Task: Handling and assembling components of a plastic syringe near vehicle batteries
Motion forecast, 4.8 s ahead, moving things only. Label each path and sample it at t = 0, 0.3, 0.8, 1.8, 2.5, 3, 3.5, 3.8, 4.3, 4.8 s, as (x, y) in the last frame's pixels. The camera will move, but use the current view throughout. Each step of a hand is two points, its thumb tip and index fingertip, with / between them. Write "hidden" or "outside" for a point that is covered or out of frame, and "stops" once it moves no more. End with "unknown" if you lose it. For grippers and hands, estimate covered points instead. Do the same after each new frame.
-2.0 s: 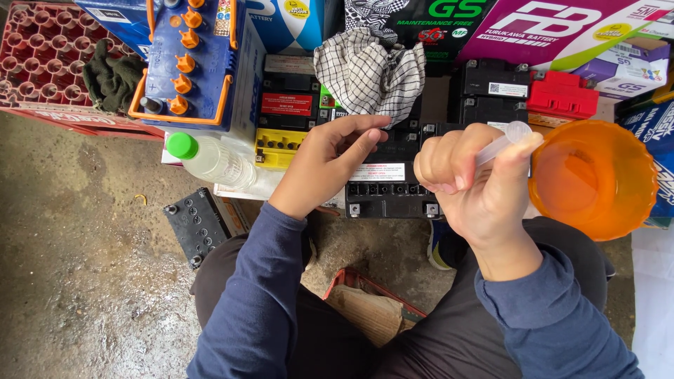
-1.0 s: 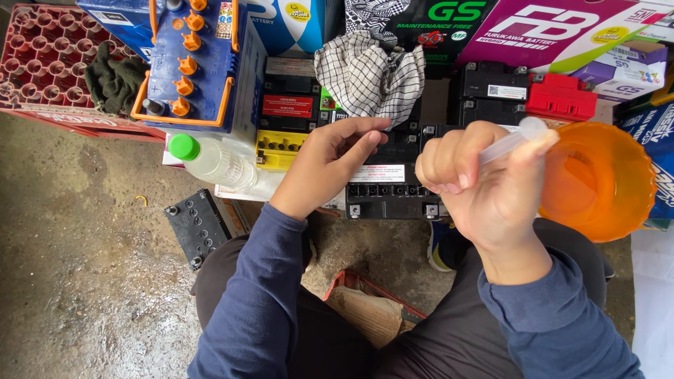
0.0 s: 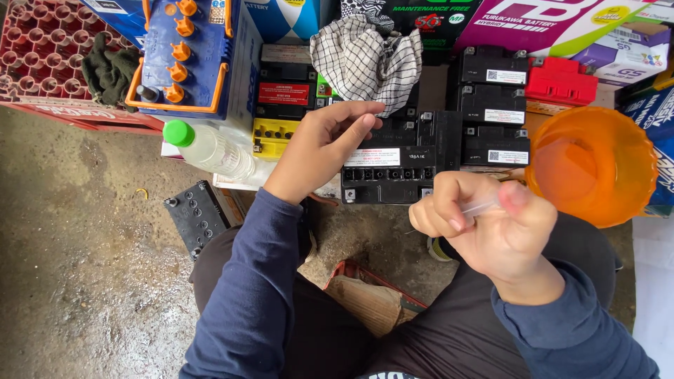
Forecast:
clear plastic syringe: (476, 207) (465, 212) (461, 209) (480, 170) (463, 124) (429, 135) (411, 157) (415, 156) (417, 152) (419, 149)
right hand: (508, 187)/(466, 225) (480, 192)/(455, 219) (471, 186)/(452, 207) (520, 160)/(472, 153) (484, 115)/(448, 100) (441, 131)/(419, 122) (426, 149)/(407, 132) (424, 150)/(409, 144) (431, 142)/(406, 143) (436, 134)/(408, 140)

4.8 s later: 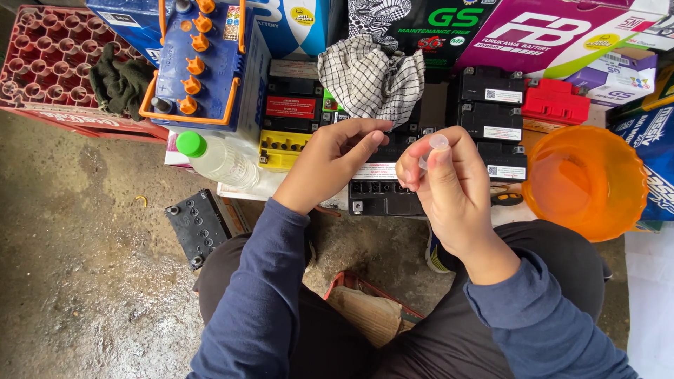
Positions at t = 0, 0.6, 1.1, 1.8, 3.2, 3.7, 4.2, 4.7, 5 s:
clear plastic syringe: (424, 161) (432, 158) (437, 157) (420, 161) (428, 168) (434, 170) (451, 172) (452, 204) (444, 208)
left hand: (377, 138)/(390, 126) (378, 138)/(390, 127) (377, 138)/(390, 127) (400, 191)/(417, 156) (410, 194)/(415, 174) (412, 194)/(417, 176) (424, 194)/(431, 175) (426, 243)/(441, 225) (421, 241)/(435, 224)
right hand: (441, 148)/(414, 153) (450, 143)/(421, 152) (459, 139)/(424, 155) (427, 150)/(414, 144) (436, 155)/(439, 146) (446, 155)/(453, 148) (474, 158)/(483, 147) (452, 201)/(484, 146) (451, 207)/(466, 168)

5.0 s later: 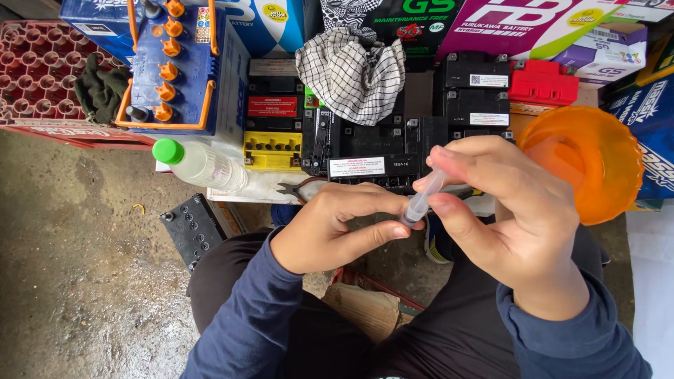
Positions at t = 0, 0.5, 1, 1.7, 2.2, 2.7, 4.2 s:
clear plastic syringe: (421, 201) (418, 209) (416, 213) (417, 218) (453, 190) (431, 140) (423, 131)
left hand: (401, 236)/(415, 218) (397, 236)/(408, 218) (398, 236)/(409, 217) (401, 243)/(413, 220) (357, 206)/(370, 172) (330, 117)/(342, 106) (358, 114)/(370, 109)
right hand: (428, 200)/(438, 159) (428, 207)/(435, 183) (426, 211)/(433, 195) (412, 229)/(421, 206) (452, 200)/(463, 136) (458, 123)/(419, 88) (445, 117)/(409, 130)

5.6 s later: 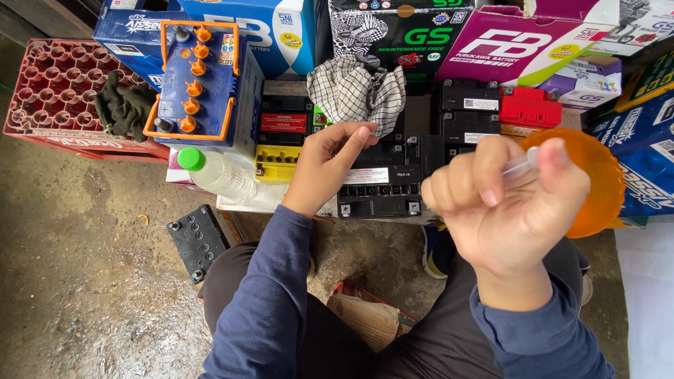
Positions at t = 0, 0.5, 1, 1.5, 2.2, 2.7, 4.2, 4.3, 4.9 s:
clear plastic syringe: (514, 168) (456, 188) (434, 153) (415, 161) (399, 177) (401, 174) (402, 175) stops
left hand: (365, 134)/(375, 130) (365, 135)/(375, 130) (367, 136)/(376, 131) (367, 134)/(376, 130) (367, 135)/(376, 129) (390, 188)/(401, 165) (397, 194)/(396, 178) (396, 194)/(397, 178) (398, 194)/(400, 174)
right hand: (559, 145)/(499, 202) (463, 165)/(448, 173) (454, 148)/(429, 134) (428, 160)/(405, 147) (401, 179)/(390, 168) (400, 172)/(393, 162) (401, 180)/(407, 164) (403, 180)/(409, 163) (411, 175)/(418, 160)

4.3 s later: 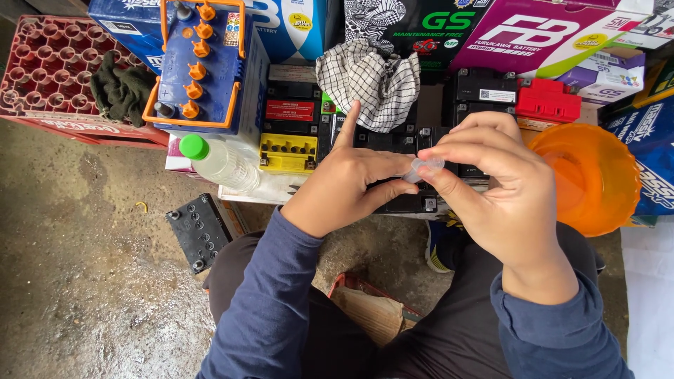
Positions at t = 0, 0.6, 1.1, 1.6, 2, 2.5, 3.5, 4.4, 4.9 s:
clear plastic syringe: (418, 169) (423, 170) (426, 170) (430, 170) (427, 167) (444, 161) (453, 197) (428, 143) (401, 167)
left hand: (410, 190)/(411, 173) (412, 190)/(414, 168) (412, 190)/(416, 167) (412, 190)/(414, 168) (410, 191)/(411, 170) (379, 167)/(394, 145) (354, 134)/(363, 118) (358, 138)/(368, 118) (360, 143)/(370, 125)
right hand: (420, 176)/(427, 158) (429, 171)/(438, 155) (435, 169)/(446, 151) (447, 166)/(462, 148) (437, 168)/(443, 143) (443, 176)/(453, 135) (457, 203)/(473, 165) (429, 146)/(430, 102) (406, 161)/(385, 154)

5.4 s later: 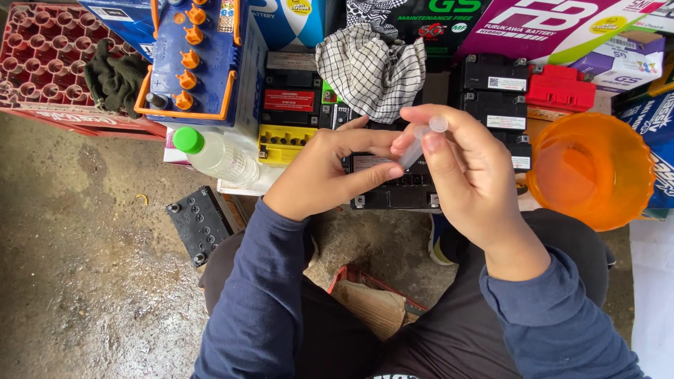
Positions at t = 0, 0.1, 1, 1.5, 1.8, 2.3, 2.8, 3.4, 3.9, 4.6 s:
clear plastic syringe: (416, 147) (416, 148) (414, 131) (412, 128) (411, 125) (417, 119) (427, 112) (431, 110) (488, 136) (439, 187)
left hand: (394, 176)/(403, 155) (396, 178)/(406, 149) (403, 161)/(416, 150) (401, 159)/(412, 156) (400, 160)/(412, 151) (401, 162)/(411, 156) (402, 161)/(414, 153) (402, 165)/(412, 156) (361, 124)/(369, 84) (361, 121)/(369, 89)
right hand: (426, 140)/(406, 115) (425, 138)/(413, 107) (425, 112)/(413, 102) (425, 108)/(411, 91) (421, 107)/(454, 30) (429, 90)/(466, 23) (452, 67)/(503, 3) (421, 137)/(475, 20) (468, 160)/(600, 37) (447, 201)/(474, 163)

